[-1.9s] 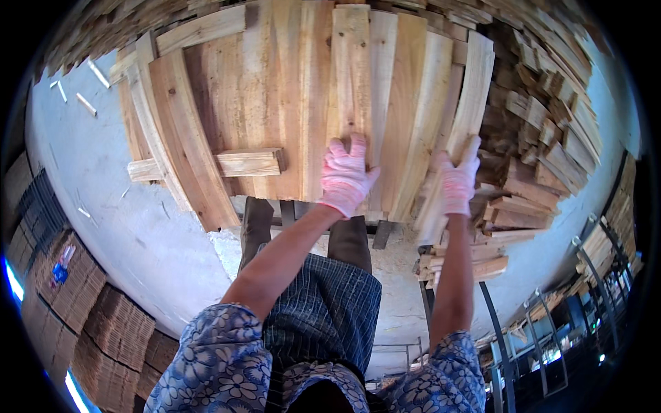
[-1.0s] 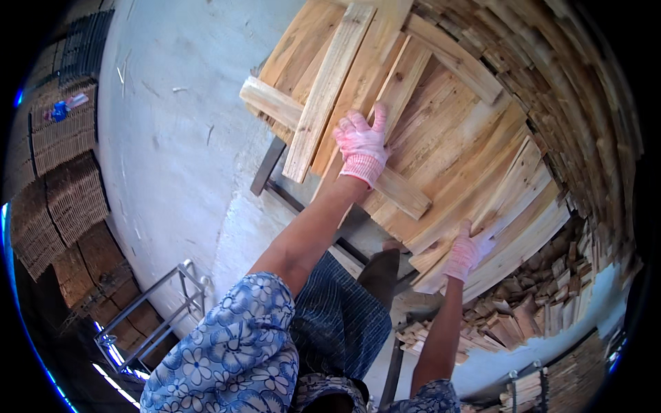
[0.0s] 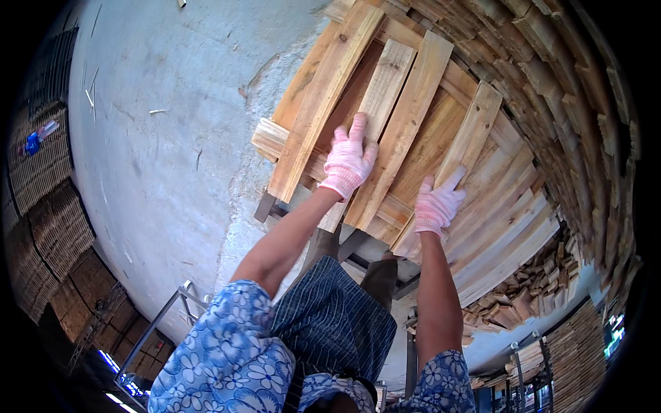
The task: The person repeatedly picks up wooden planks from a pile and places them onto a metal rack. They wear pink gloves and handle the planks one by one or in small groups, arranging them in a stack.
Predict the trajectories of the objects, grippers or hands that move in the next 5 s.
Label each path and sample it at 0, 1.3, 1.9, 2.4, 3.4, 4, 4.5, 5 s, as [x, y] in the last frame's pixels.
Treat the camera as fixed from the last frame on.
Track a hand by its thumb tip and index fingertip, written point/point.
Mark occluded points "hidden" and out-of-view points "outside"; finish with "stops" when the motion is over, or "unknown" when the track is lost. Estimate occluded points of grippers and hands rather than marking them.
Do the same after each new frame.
pale wooden plank: [454, 165] [366, 114] [345, 103] [352, 115] stops
wide tan wooden plank: [321, 98] [306, 75] [285, 66] [304, 83] stops
whitish wooden plank: [370, 124] [320, 86] stops
bundle of pale knotty planks: hidden hidden hidden hidden [444, 327] [447, 332] [430, 318] [434, 333]
left hand: [366, 149]/[357, 115] [322, 79]/[300, 66] [279, 79]/[276, 50] [404, 253]/[415, 233] [427, 313]/[418, 302] [435, 335]/[441, 314] [433, 331]/[431, 310] [409, 344]/[424, 322]
right hand: [431, 177]/[466, 167] [353, 107]/[402, 104] [330, 110]/[369, 95] [416, 309]/[419, 304] [441, 331]/[429, 339] [438, 334]/[429, 330] [425, 335]/[421, 322] [414, 341]/[411, 328]

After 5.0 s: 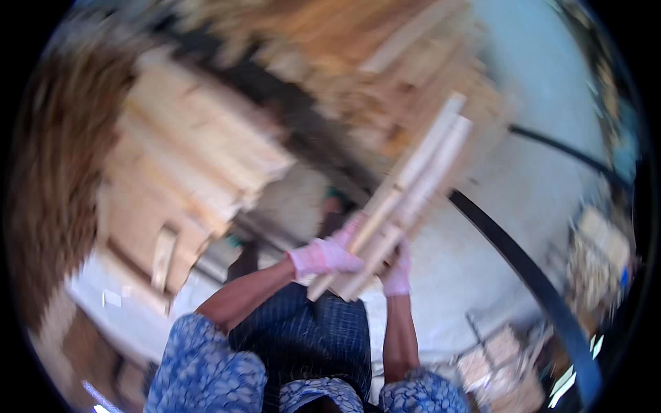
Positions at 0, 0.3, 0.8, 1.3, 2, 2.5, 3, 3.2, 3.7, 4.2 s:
bundle of pale knotty planks: [398, 196] [256, 186] [150, 220] [155, 236] [161, 195] stops
long light wooden planks: hidden hidden hidden hidden [472, 151] [466, 161] [422, 168] [401, 174] [286, 144] [206, 169]
small bunch of pale planks: hidden hidden hidden hidden hidden [486, 156] [487, 161] [473, 155] [410, 147] [210, 166]
left hand: [360, 267]/[358, 215] [272, 315]/[248, 256] [181, 272]/[159, 263] [187, 298]/[170, 280] [261, 232]/[256, 223] [415, 194]/[400, 177] [383, 215]/[381, 176] [362, 241]/[355, 200] [285, 243]/[256, 203] [220, 216]/[196, 208]
right hand: [405, 236]/[390, 227] [286, 259]/[293, 242] [165, 251]/[175, 225] [211, 242]/[217, 224] [441, 184]/[453, 188] [424, 179]/[442, 176] [457, 170]/[474, 183] [458, 170]/[460, 176] [374, 220]/[387, 207] [241, 242]/[258, 196]

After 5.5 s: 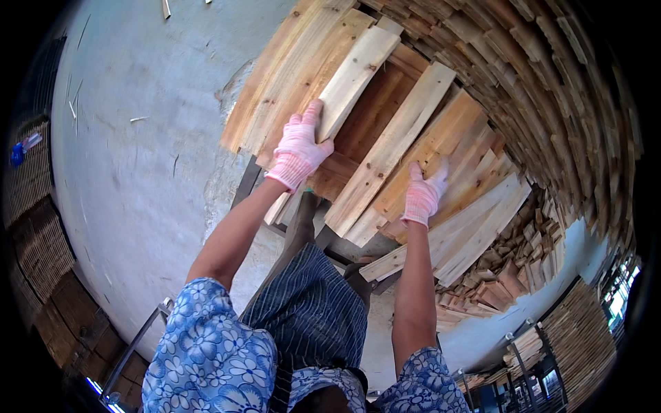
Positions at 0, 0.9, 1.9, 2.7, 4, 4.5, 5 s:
bundle of pale knotty planks: [330, 108] [290, 97] [290, 100] [274, 106] [245, 78] [311, 95] [318, 97]
long light wooden planks: [390, 145] [390, 145] [359, 121] [350, 122] [350, 122] hidden hidden
small bunch of pale planks: [454, 229] [454, 229] [454, 229] [454, 229] [450, 230] [451, 184] [481, 174]
left hand: [325, 140]/[312, 100] [296, 109]/[282, 82] [297, 109]/[284, 79] [291, 108]/[276, 79] [273, 93]/[254, 67] [338, 115]/[312, 84] [339, 117]/[316, 86]
right hand: [416, 162]/[446, 157] [347, 115]/[372, 91] [363, 109]/[392, 104] [400, 151]/[445, 142] [444, 205]/[470, 214] [440, 223]/[454, 195] [480, 186]/[469, 161]

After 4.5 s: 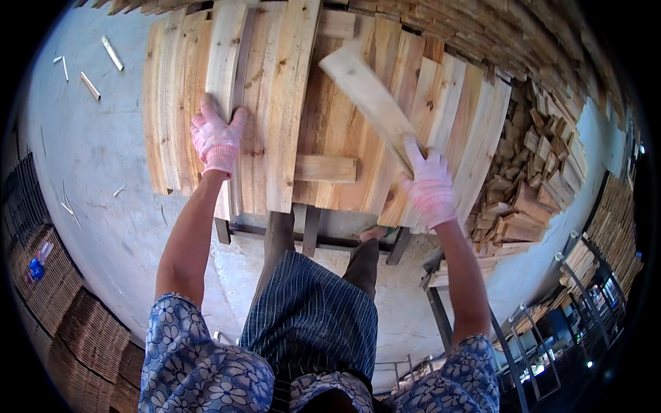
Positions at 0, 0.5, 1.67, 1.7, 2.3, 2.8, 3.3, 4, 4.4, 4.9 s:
bundle of pale knotty planks: [222, 103] [226, 100] [223, 98] [224, 98] [207, 105] [345, 263] [381, 229] [379, 246] [404, 200] [417, 205]
small bunch of pale planks: [387, 124] [430, 94] [415, 68] [417, 68] [423, 71] [427, 69] [432, 67] [440, 63] stops
left hand: [240, 112]/[202, 98] [241, 113]/[205, 99] [240, 115]/[204, 101] [240, 115]/[205, 101] [231, 111]/[196, 109] [355, 267]/[355, 257] [381, 226]/[387, 219] [401, 251]/[406, 237] [323, 188]/[340, 184] [319, 194]/[325, 195]
right hand: [410, 173]/[410, 134] [447, 110]/[419, 87] [426, 73]/[393, 50] [424, 71]/[391, 49] [401, 80]/[375, 42] [513, 102]/[525, 104] [500, 150]/[505, 137] [418, 256]/[413, 221] [420, 213]/[411, 197] [410, 211]/[416, 191]

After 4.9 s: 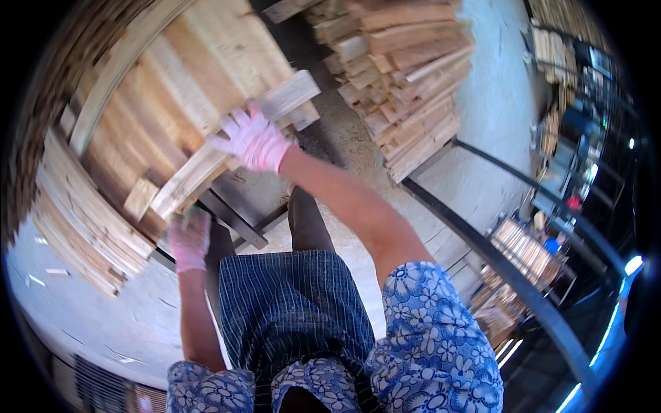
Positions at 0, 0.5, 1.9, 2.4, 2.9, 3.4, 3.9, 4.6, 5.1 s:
bundle of reddish-brown planks: hidden [414, 60] [404, 101] [384, 148] [377, 151] [346, 129] [169, 115] [129, 155] [130, 149]
left hand: [175, 214]/[185, 207] [360, 80]/[334, 60] [389, 110]/[354, 99] [362, 173]/[345, 164] [373, 178]/[342, 165] [334, 226]/[294, 165] [193, 156]/[164, 159] [139, 197]/[113, 202] [142, 160]/[111, 157]
right hand: [234, 156]/[212, 139] [413, 92]/[423, 97] [399, 127]/[402, 128] [381, 190]/[377, 176] [396, 172]/[376, 169] [394, 172]/[358, 153] [198, 120]/[238, 67] [165, 163]/[170, 115] [154, 164]/[150, 120]

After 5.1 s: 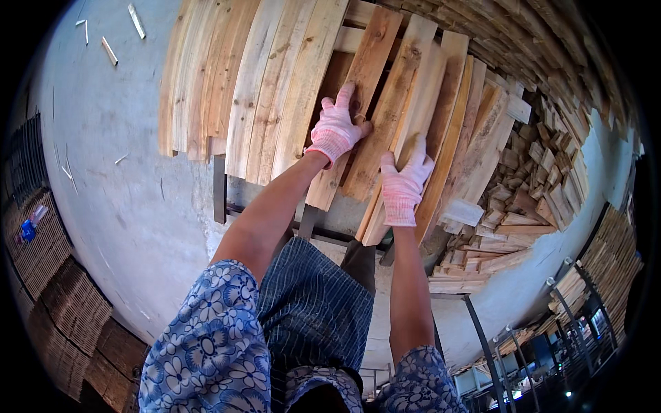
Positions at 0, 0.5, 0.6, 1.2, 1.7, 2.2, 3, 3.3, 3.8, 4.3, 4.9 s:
bundle of reddish-brown planks: [387, 119] [376, 106] [378, 107] [345, 100] [384, 111] [377, 110] [368, 109] [418, 149] [419, 146] [376, 119] [359, 98]
left hand: [370, 128]/[347, 85] [357, 116]/[366, 95] [362, 121]/[370, 104] [317, 122]/[302, 100] [312, 128]/[295, 93] [314, 129]/[295, 93] [304, 123]/[292, 86] [448, 168]/[425, 120] [422, 155]/[403, 103] [329, 110]/[299, 75] [303, 102]/[279, 69]
right hand: [386, 151]/[424, 133] [371, 114]/[408, 96] [372, 113]/[409, 96] [344, 104]/[381, 85] [408, 135]/[435, 112] [414, 135]/[439, 114] [393, 102]/[411, 93] [477, 166]/[482, 159] [454, 156]/[475, 156] [438, 132]/[478, 131] [404, 111]/[417, 106]

